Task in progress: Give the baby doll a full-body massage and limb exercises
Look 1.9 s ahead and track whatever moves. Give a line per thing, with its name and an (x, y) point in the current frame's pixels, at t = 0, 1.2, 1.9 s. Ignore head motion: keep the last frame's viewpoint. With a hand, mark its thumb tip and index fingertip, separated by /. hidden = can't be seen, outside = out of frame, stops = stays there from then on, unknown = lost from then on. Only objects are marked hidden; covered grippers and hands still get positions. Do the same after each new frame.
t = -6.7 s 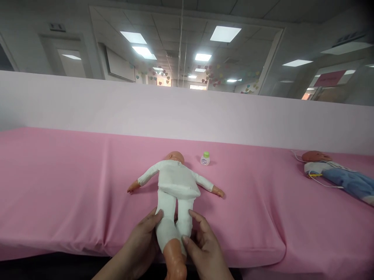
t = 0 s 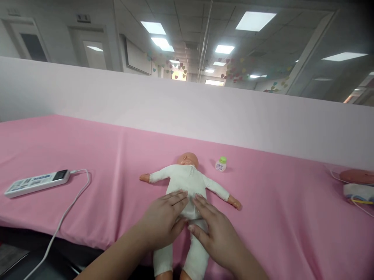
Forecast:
left hand: (182, 221)/(191, 200) (176, 188)/(186, 178) (183, 182)/(186, 171)
right hand: (189, 227)/(192, 200) (191, 200)/(193, 182) (189, 189)/(192, 172)

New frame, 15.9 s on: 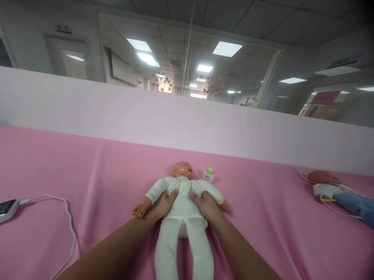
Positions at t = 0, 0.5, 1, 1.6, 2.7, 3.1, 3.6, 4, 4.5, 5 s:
right hand: (191, 192)/(195, 197) (199, 203)/(207, 209) (195, 202)/(203, 210) (199, 186)/(199, 192) (187, 167)/(186, 164) (189, 170)/(187, 164) (185, 167)/(186, 163) (189, 169)/(187, 163) (184, 169)/(185, 164) (190, 169)/(187, 164)

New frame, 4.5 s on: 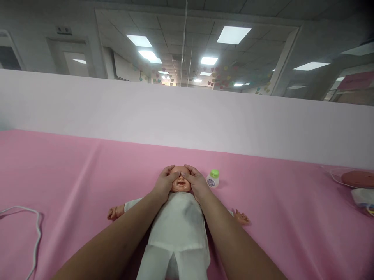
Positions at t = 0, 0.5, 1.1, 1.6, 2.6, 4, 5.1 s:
right hand: (182, 173)/(184, 165) (189, 172)/(186, 166) (184, 173)/(186, 166) (189, 173)/(187, 166) (188, 171)/(187, 166) (185, 174)/(186, 166) (180, 189)/(192, 163)

